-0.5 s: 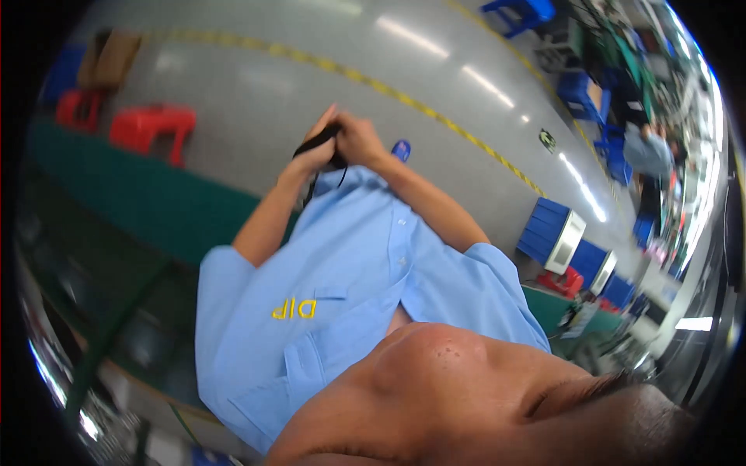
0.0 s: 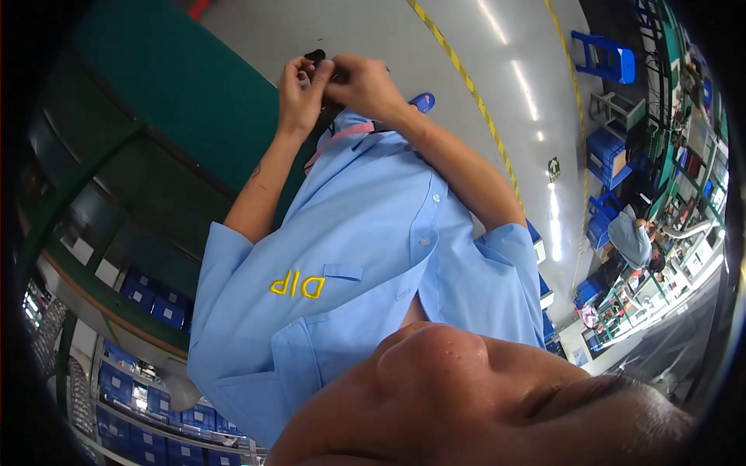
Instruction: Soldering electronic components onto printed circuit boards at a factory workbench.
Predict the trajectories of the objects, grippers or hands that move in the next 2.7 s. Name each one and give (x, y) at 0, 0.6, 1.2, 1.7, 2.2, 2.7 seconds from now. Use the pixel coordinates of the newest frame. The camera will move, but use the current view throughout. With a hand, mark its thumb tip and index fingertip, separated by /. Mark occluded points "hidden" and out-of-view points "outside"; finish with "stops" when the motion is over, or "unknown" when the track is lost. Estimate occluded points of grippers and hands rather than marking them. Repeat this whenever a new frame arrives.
black device with strap and cable: (326, 73) (242, 144) hidden hidden hidden hidden
pink waist pouch: hidden hidden (505, 168) (503, 216) (505, 244) hidden
left hand: (328, 67)/(305, 57) (252, 121)/(242, 136) (450, 112)/(445, 106) (446, 175)/(429, 160) (330, 164)/(322, 155) (256, 194)/(251, 181)
right hand: (330, 75)/(330, 59) (486, 101)/(483, 95) (474, 126)/(467, 121) (467, 186)/(459, 173) (518, 195)/(506, 199) (468, 237)/(469, 229)

